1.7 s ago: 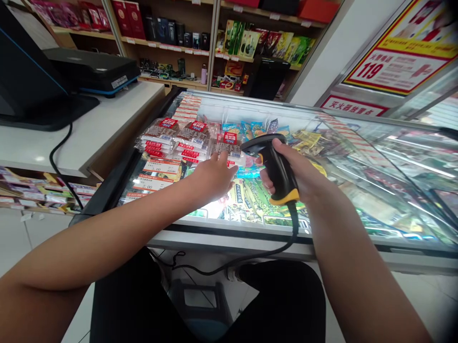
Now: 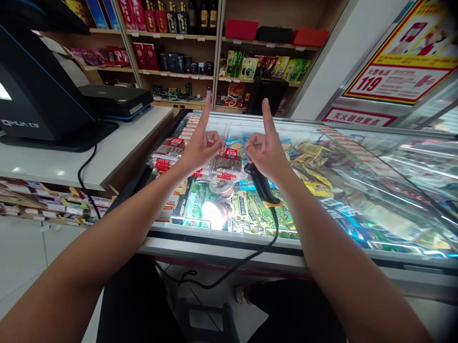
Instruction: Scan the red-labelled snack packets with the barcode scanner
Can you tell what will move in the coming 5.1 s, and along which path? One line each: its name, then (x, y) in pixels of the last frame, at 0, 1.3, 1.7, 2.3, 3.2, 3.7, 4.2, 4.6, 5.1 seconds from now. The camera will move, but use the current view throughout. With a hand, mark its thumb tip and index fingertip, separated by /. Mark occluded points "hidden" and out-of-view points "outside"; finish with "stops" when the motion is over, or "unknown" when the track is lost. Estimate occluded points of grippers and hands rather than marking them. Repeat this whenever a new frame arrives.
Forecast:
black and yellow barcode scanner: (260, 185) hidden (260, 177) (220, 142) (233, 161) (238, 166) (230, 155) stops
red-labelled snack packet: (228, 164) (228, 164) (228, 164) (228, 164) (259, 138) (264, 136) (287, 153) (297, 163) (297, 163)
left hand: (229, 141)/(208, 101) (263, 195)/(258, 195) (267, 184)/(257, 181) (231, 143)/(226, 144) (242, 149)/(237, 161) (253, 154)/(241, 170) (238, 132)/(234, 155) (237, 129)/(235, 155) (234, 130)/(235, 155)

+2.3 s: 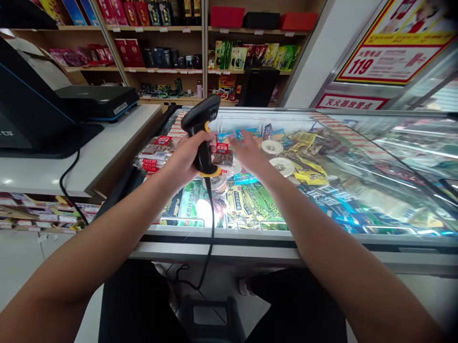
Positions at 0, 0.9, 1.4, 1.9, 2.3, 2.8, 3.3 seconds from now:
black and yellow barcode scanner: (203, 136) (220, 155) (226, 160) (215, 150) stops
red-labelled snack packet: (223, 156) (245, 130) (250, 127) (277, 143) (285, 152) stops
left hand: (216, 137)/(212, 139) (228, 142)/(224, 155) (239, 147)/(230, 165) (222, 124)/(220, 149) (220, 121)/(221, 149) (218, 123)/(222, 149) (222, 124)/(225, 150)

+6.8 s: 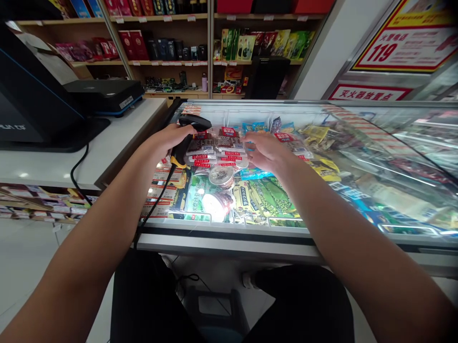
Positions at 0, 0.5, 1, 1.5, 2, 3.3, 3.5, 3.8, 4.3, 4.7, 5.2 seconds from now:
black and yellow barcode scanner: (184, 140) (172, 145) (185, 143) (196, 132) (214, 140) (223, 148) (226, 151) (225, 151) (215, 146) (218, 150) (229, 150)
red-labelled snack packet: (229, 141) (228, 142) (233, 141) (234, 140) (239, 134) (281, 120) (293, 139) stops
red-labelled snack packet: hidden hidden hidden hidden hidden (241, 147) (241, 147) (241, 147) (235, 146) (236, 146) (248, 126)
left hand: (195, 134)/(188, 137) (185, 142)/(176, 145) (197, 140)/(193, 141) (206, 123)/(207, 127) (225, 130)/(223, 136) (224, 119)/(237, 141) (227, 124)/(237, 143) (226, 121)/(237, 143) (211, 118)/(225, 136) (215, 119)/(227, 139) (231, 118)/(239, 145)
right hand: (239, 141)/(245, 137) (234, 141)/(236, 132) (237, 141)/(241, 131) (233, 143)/(249, 132) (251, 130)/(248, 134) (297, 110)/(292, 111) (314, 126)/(308, 125) (300, 126)/(299, 124) (240, 146)/(246, 152) (238, 148)/(246, 151) (255, 132)/(257, 124)

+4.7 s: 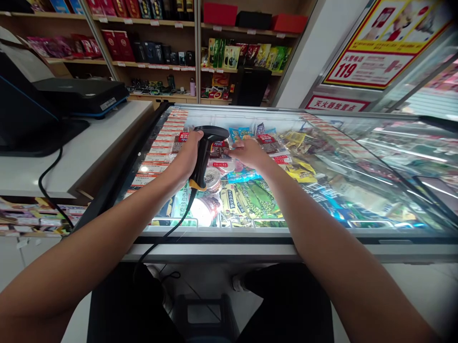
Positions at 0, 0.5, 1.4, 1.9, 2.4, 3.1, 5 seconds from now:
black and yellow barcode scanner: (204, 154) (213, 155) (218, 158) (213, 154) (211, 159) stops
red-labelled snack packet: (220, 151) (231, 132) (260, 118) (261, 143) (272, 146) hidden hidden
red-labelled snack packet: hidden hidden hidden hidden hidden (233, 128) (273, 145)
left hand: (200, 124)/(213, 144) (214, 124)/(223, 150) (226, 138)/(219, 162) (215, 129)/(219, 156) (215, 137)/(219, 160) (226, 139)/(219, 162) (211, 132)/(221, 153)
right hand: (224, 152)/(232, 156) (239, 137)/(241, 129) (276, 121)/(272, 111) (266, 132)/(265, 126) (227, 149)/(228, 149) (246, 129)/(245, 132) (227, 144)/(231, 146)

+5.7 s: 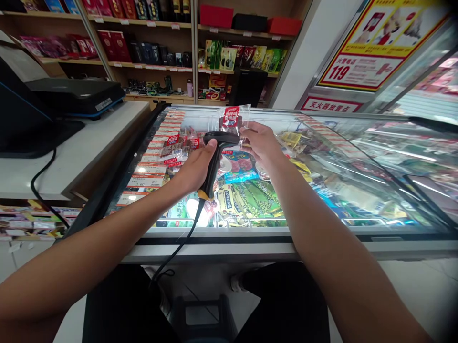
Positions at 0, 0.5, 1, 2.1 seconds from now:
black and yellow barcode scanner: (213, 162) (214, 161) (212, 159) (206, 156)
red-labelled snack packet: (232, 127) (245, 120) (273, 144) (273, 144)
left hand: (216, 136)/(219, 161) (215, 135)/(220, 158) (211, 131)/(218, 155) (205, 127)/(215, 151)
right hand: (240, 129)/(238, 127) (257, 122)/(253, 121) (288, 131)/(289, 133) (236, 141)/(236, 136)

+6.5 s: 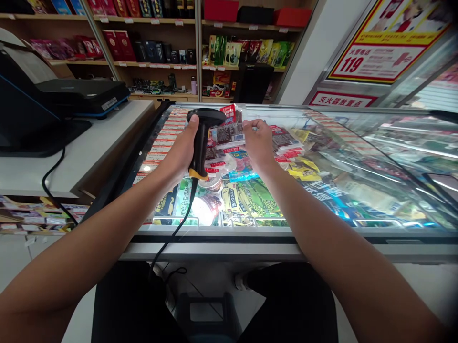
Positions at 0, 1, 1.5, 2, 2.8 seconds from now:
black and yellow barcode scanner: (201, 140) (216, 153) (214, 152) (194, 140) (199, 145)
red-labelled snack packet: (229, 130) (238, 119) (285, 121) (274, 137) (274, 137)
left hand: (194, 111)/(215, 130) (209, 119)/(225, 141) (210, 118)/(225, 139) (189, 111)/(202, 127) (192, 115)/(211, 131)
right hand: (245, 122)/(246, 129) (251, 118)/(250, 124) (306, 108)/(308, 110) (284, 118)/(277, 114) (225, 143)/(228, 139)

